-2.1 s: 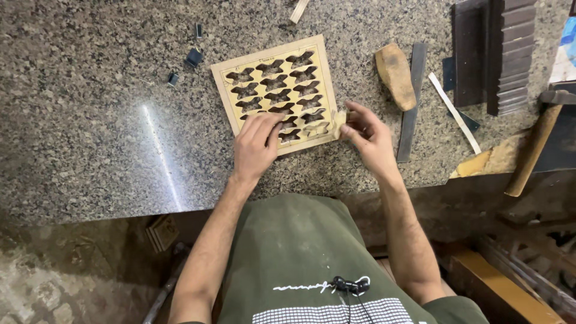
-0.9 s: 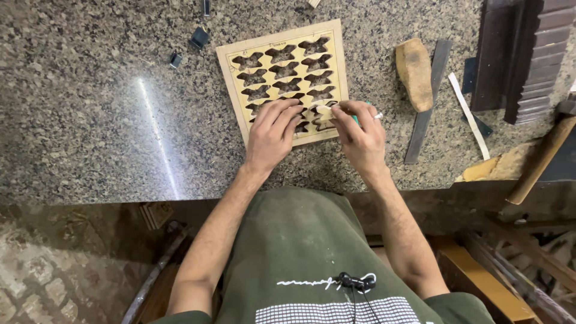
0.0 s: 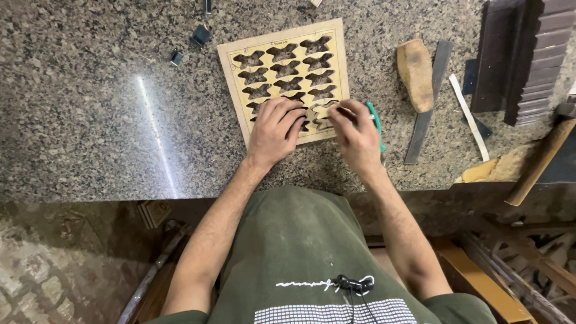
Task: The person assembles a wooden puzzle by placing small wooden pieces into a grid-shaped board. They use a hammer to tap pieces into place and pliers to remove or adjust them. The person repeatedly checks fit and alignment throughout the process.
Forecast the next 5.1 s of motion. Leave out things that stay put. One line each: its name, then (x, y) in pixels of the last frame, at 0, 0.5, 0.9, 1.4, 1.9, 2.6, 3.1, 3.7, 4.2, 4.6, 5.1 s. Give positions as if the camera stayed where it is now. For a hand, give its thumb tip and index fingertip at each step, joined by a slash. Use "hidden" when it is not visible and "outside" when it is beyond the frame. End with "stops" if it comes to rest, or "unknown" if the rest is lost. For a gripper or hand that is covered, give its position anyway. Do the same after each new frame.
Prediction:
square wooden board with cutouts: (284, 85) (284, 85) (284, 85) (284, 85) (284, 85) (284, 85) (289, 91) (291, 88) (289, 87) (300, 80) (300, 80)
tapered wooden tapping block: (416, 75) (416, 75) (416, 75) (419, 65) (370, 143) (377, 149) (344, 135) (333, 126) (341, 123) (404, 108) (426, 95)
small pale wooden insert: (323, 109) (324, 107) (329, 105) (332, 106) (332, 109) (333, 101) stops
wide dark bent metal piece: (201, 35) (201, 35) (201, 35) (201, 35) (201, 35) (201, 35) (201, 35) (201, 35) (201, 35) (201, 35) (216, 32)
left hand: (301, 120)/(302, 111) (301, 120)/(302, 111) (325, 123)/(324, 102) (329, 114)/(326, 105) (330, 117)/(324, 109) (328, 117)/(326, 100) (288, 124)/(280, 116) (295, 129)/(292, 117) (291, 128)/(287, 118) (272, 110)/(269, 99) (221, 47)/(218, 41)
right hand: (331, 119)/(330, 108) (335, 128)/(335, 114) (342, 120)/(343, 110) (401, 92)/(434, 63) (367, 160)/(383, 134) (367, 169)/(390, 151) (341, 150)/(358, 130) (335, 151)/(340, 127) (345, 141)/(355, 122) (394, 122)/(417, 105) (431, 105)/(440, 96)

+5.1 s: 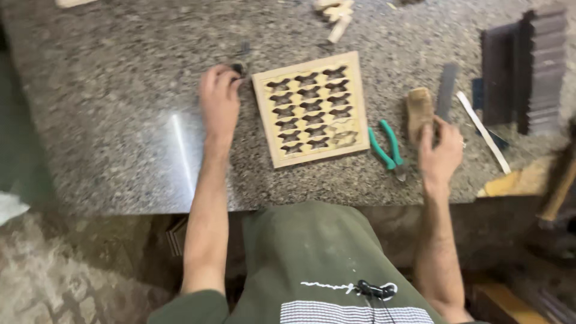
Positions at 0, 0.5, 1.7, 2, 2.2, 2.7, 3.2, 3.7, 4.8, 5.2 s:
tapered wooden tapping block: (420, 116) (419, 111) (419, 111) (419, 111) (419, 111) (419, 111) (419, 111) (420, 120) (369, 137) (368, 140)
wide dark bent metal piece: (237, 70) (334, 150) (339, 146) (345, 143) (344, 143) (342, 134) (345, 134) (337, 133) stops
left hand: (240, 82)/(238, 77) (330, 157)/(337, 136) (330, 145)/(334, 138) (295, 120)/(293, 112) (249, 74)/(247, 66) (335, 140)/(336, 130) (334, 139)/(337, 129) (333, 135)/(337, 123) (331, 139)/(336, 125) (321, 144)/(322, 128)
right hand: (428, 126)/(435, 117) (341, 155)/(345, 143) (344, 153)/(346, 145) (343, 147)/(349, 138) (342, 151)/(347, 142) (349, 135)/(351, 127) (352, 139)/(350, 126) (418, 131)/(431, 116) (356, 146)/(377, 122) (362, 155)/(380, 131)

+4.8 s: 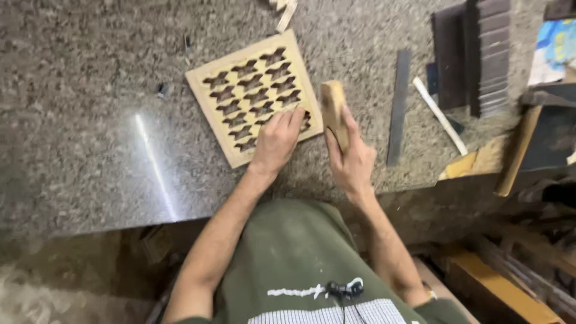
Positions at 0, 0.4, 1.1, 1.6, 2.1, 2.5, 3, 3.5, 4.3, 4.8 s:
square wooden board with cutouts: (255, 98) (255, 98) (260, 97) (262, 104) (268, 96) (261, 100) (262, 93) stops
tapered wooden tapping block: (335, 115) (336, 118) (327, 114) (347, 120) (305, 118) (314, 118) (327, 132) (357, 133) (373, 95) (373, 95)
small dark bent metal piece: (162, 90) (162, 90) (162, 90) (162, 90) (162, 90) (162, 90) (162, 90) (162, 90) (268, 128) (291, 110)
left hand: (302, 122)/(305, 107) (292, 127)/(292, 110) (291, 140)/(273, 106) (292, 137)/(272, 103) (292, 139)/(272, 104) (292, 137)/(271, 102) (290, 138)/(270, 104) (257, 121)/(245, 99) (270, 134)/(266, 123) (277, 123)/(273, 110)
right hand: (327, 127)/(346, 100) (334, 136)/(350, 110) (328, 145)/(341, 127) (331, 144)/(341, 124) (314, 149)/(317, 124) (317, 148)/(325, 124) (324, 166)/(329, 144) (351, 155)/(365, 135) (315, 138)/(317, 130) (296, 116)/(293, 107)

